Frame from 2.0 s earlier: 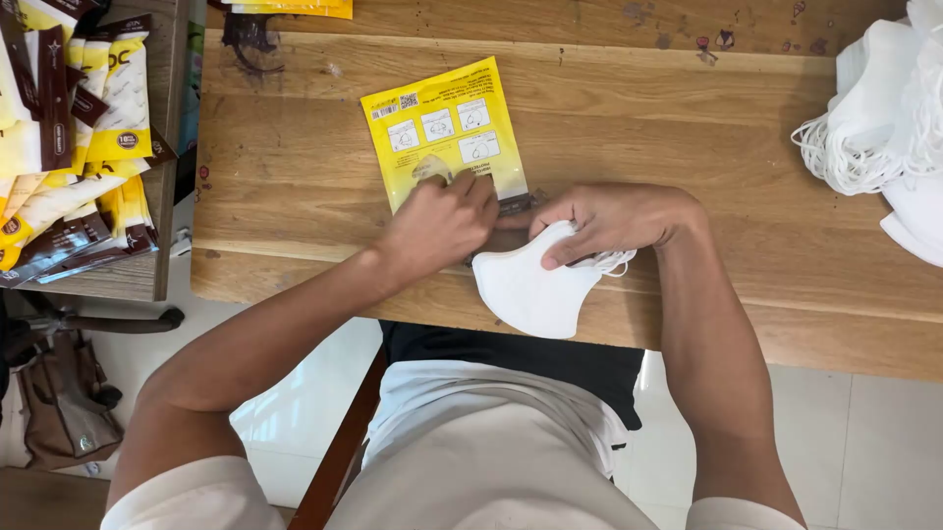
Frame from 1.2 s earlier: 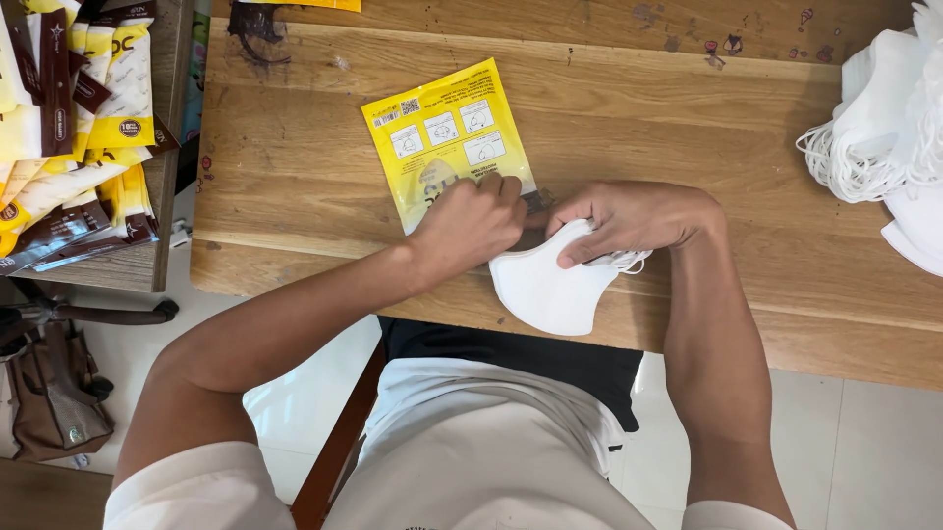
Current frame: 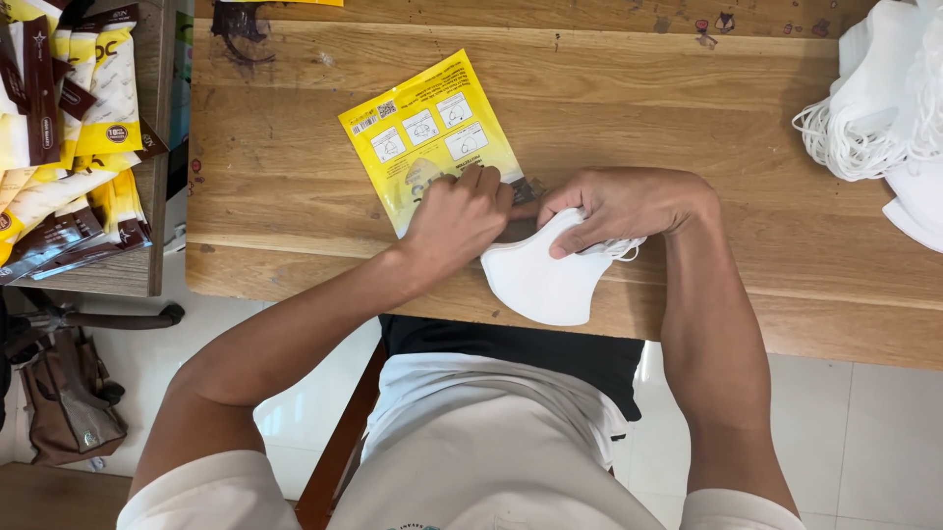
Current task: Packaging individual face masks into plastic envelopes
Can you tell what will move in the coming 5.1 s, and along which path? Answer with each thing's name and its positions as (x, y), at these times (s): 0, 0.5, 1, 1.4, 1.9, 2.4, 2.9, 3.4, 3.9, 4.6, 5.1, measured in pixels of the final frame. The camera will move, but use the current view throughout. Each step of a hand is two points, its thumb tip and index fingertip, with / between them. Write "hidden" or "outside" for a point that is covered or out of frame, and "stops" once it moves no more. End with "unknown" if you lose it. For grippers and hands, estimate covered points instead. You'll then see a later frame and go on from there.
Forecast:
yellow plastic mask envelope: (435, 144) (429, 144) (430, 138) (420, 114) (419, 103) (444, 100) (429, 82) (424, 65) (372, 50) (429, 45) (408, 48)
stack of white face masks: (544, 272) (542, 271) (534, 265) (510, 233) (503, 210) (512, 201) (499, 187) (503, 164) (496, 103) (512, 121) (508, 115)
left hand: (489, 190)/(482, 207) (490, 189)/(499, 196) (436, 207)/(458, 209) (442, 187)/(455, 174) (437, 178)/(463, 152) (452, 189)/(485, 168) (441, 151)/(390, 98) (465, 149)/(393, 96) (445, 113)/(340, 92) (481, 129)/(396, 81) (473, 120)/(387, 83)
right hand: (544, 263)/(554, 261) (544, 257)/(553, 256) (539, 259)/(542, 254) (517, 221)/(514, 210) (511, 202)/(515, 188) (519, 181)/(535, 125) (504, 170)/(515, 137) (519, 139)/(574, 68) (511, 125)/(509, 121) (510, 124)/(527, 130) (527, 119)/(534, 115)

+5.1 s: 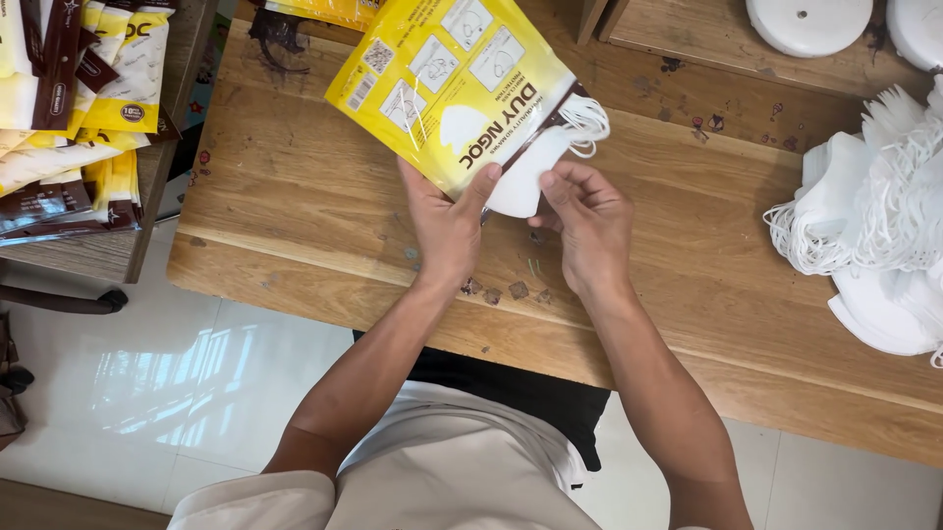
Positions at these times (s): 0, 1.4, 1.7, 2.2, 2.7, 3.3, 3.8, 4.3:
yellow plastic mask envelope: (454, 91) (515, 105) (512, 110) (512, 109) (526, 111) (528, 119) (500, 108) (505, 108)
left hand: (501, 166)/(426, 117) (535, 192)/(476, 127) (534, 194)/(470, 121) (524, 193)/(454, 118) (537, 198)/(458, 116) (538, 201)/(472, 112) (515, 189)/(455, 119) (522, 196)/(461, 123)
right hand: (546, 173)/(550, 169) (561, 155)/(562, 144) (579, 152)/(571, 131) (600, 160)/(634, 165) (552, 179)/(580, 144) (535, 188)/(546, 153) (560, 170)/(563, 160) (584, 154)/(577, 155)

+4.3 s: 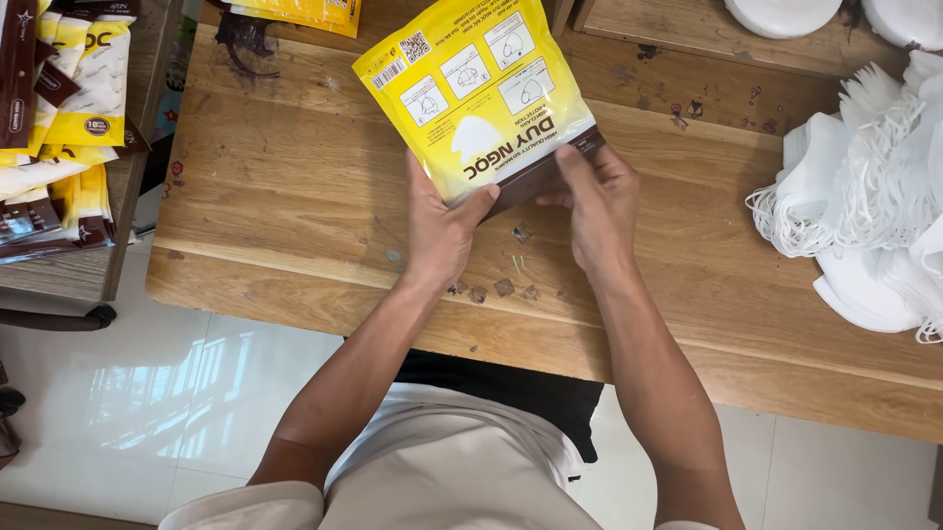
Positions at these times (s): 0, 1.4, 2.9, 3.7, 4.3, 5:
yellow plastic mask envelope: (480, 103) (529, 186) (506, 213) (510, 196) (530, 178) (337, 27)
left hand: (503, 192)/(437, 121) (511, 127)/(502, 135) (519, 165)/(514, 158) (494, 126)/(494, 136) (473, 128)/(434, 117) (321, 53)/(299, 37)
right hand: (563, 147)/(556, 148) (582, 140)/(578, 140) (533, 172)/(547, 159) (584, 148)/(592, 165) (629, 122)/(627, 140) (566, 142)/(548, 162)

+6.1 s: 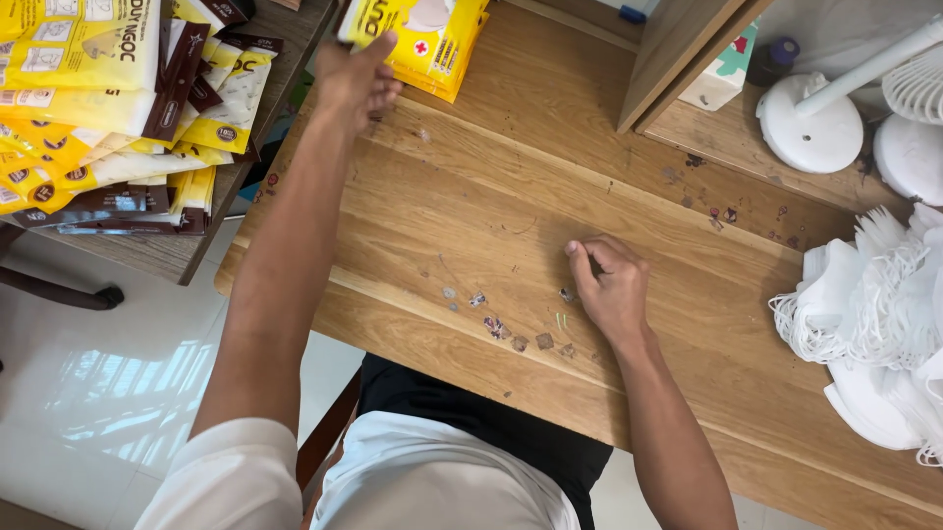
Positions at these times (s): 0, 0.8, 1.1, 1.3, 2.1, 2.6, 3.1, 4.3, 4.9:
yellow plastic mask envelope: (417, 29) (432, 27) (431, 26) (438, 31) (434, 31) (418, 21) stops
yellow plastic mask envelope: (81, 44) (81, 44) (81, 44) (81, 44) (81, 44) (83, 38) (107, 53) (434, 248) (415, 231)
left hand: (393, 38)/(384, 54) (398, 68)/(453, 6) (412, 87)/(458, 9) (410, 88)/outside (398, 98)/outside (239, 122)/(226, 26) (153, 139)/(122, 90) (455, 207)/(459, 164) (575, 301)/(593, 249)
right hand: (573, 242)/(567, 254) (574, 244)/(573, 260) (573, 245)/(573, 261) (573, 246)/(572, 262) (574, 247)/(575, 267) (569, 247)/(571, 262) (570, 247)/(565, 263) (623, 235)/(613, 251) (912, 378)/outside

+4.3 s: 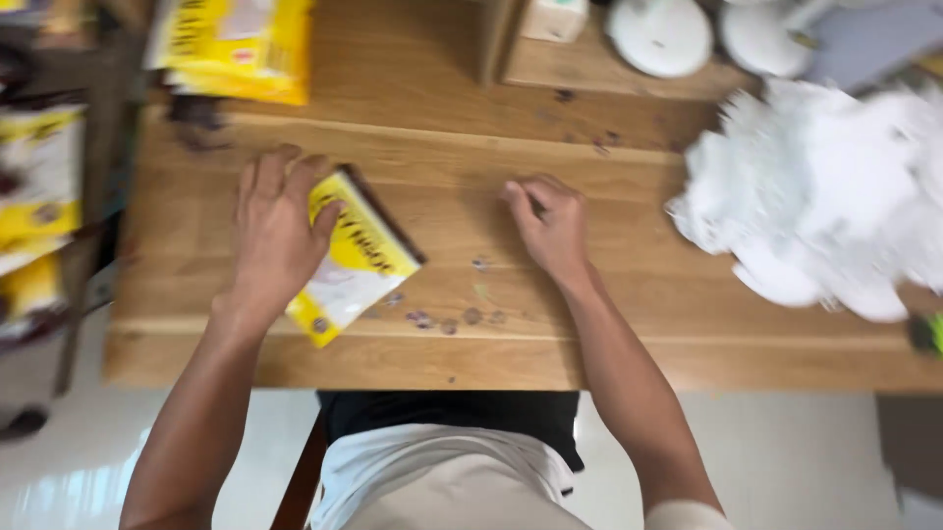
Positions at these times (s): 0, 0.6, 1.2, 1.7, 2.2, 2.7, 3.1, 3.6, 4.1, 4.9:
yellow plastic mask envelope: (336, 253) (308, 242) stops
white face mask: hidden (857, 187) (561, 167) (459, 221) (452, 200) (450, 217) stops
left hand: (335, 206)/(321, 162) (488, 260)/(489, 204) (450, 207)/(463, 177) (465, 213)/(469, 203) (428, 171)/(451, 142) (412, 175)/(469, 156) (406, 173)/(469, 155) (411, 168)/(472, 156) (414, 172)/(476, 163) (416, 175)/(476, 168)
right hand: (507, 183)/(504, 201) (793, 231)/(872, 209) (582, 218)/(576, 208) (498, 212)/(487, 216) (521, 193)/(513, 181) (632, 155)/(628, 145) (816, 176)/(861, 144) (794, 172)/(839, 152) (807, 172)/(839, 150) (820, 163)/(825, 163)

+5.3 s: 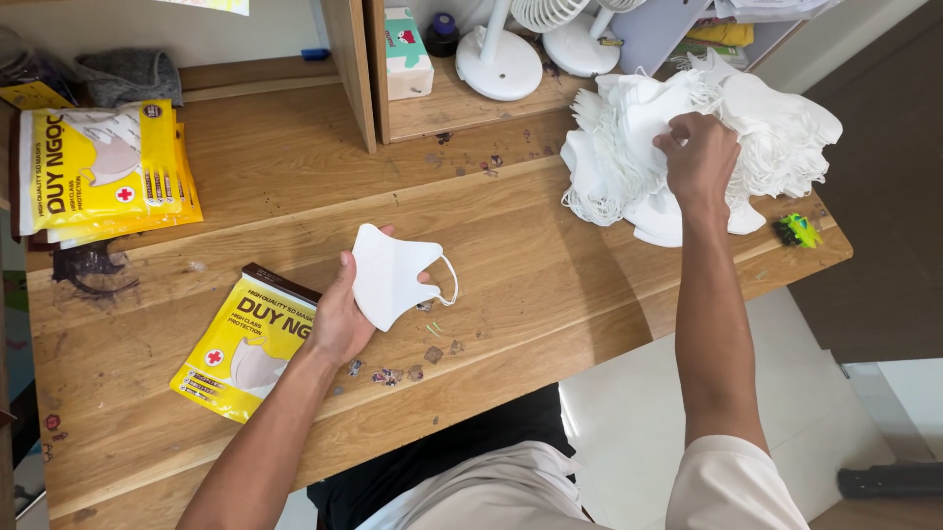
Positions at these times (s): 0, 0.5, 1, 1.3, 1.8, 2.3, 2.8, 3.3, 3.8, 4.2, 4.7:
white face mask: (392, 275) (393, 276) (386, 270) (366, 276) (381, 283) (382, 293) (377, 290) (370, 284) (379, 298) (366, 260) (366, 263)
white face mask: (659, 118) (654, 121) (624, 139) (362, 270) (345, 288) (346, 302) (341, 298) (336, 290) (343, 304) (334, 266) (326, 270)
left hand: (346, 245)/(397, 223) (348, 247)/(398, 225) (342, 252)/(386, 221) (339, 256)/(369, 215) (383, 289)/(385, 241) (368, 310)/(386, 262) (361, 306)/(382, 260) (349, 297)/(366, 254) (365, 317)/(390, 261) (360, 266)/(375, 231) (374, 279)/(384, 234)
right hand: (663, 140)/(672, 126) (663, 146)/(664, 148) (664, 154)/(657, 149) (404, 282)/(408, 282) (390, 256)/(388, 213) (410, 247)/(402, 229) (431, 264)/(409, 232) (431, 245)/(413, 218) (397, 271)/(386, 233) (403, 246)/(403, 224) (401, 246)/(401, 228)

